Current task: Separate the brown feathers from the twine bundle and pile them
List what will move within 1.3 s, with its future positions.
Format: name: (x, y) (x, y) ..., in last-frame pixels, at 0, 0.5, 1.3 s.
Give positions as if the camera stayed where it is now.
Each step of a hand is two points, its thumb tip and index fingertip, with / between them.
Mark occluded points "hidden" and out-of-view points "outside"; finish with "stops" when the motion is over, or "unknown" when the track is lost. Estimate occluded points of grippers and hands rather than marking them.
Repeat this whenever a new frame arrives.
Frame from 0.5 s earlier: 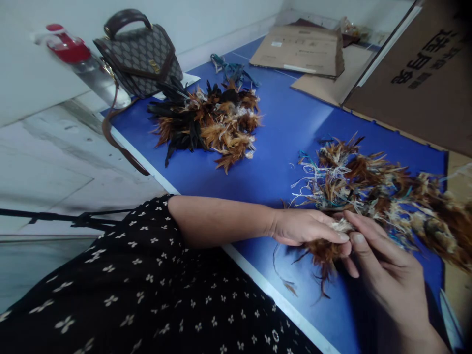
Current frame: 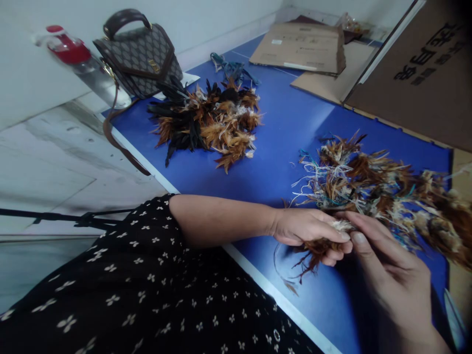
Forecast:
left hand: (361, 248)/(345, 251) (352, 249)/(343, 252) (357, 275)/(336, 262)
right hand: (349, 237)/(347, 218) (344, 240)/(341, 217) (343, 237)/(342, 236)

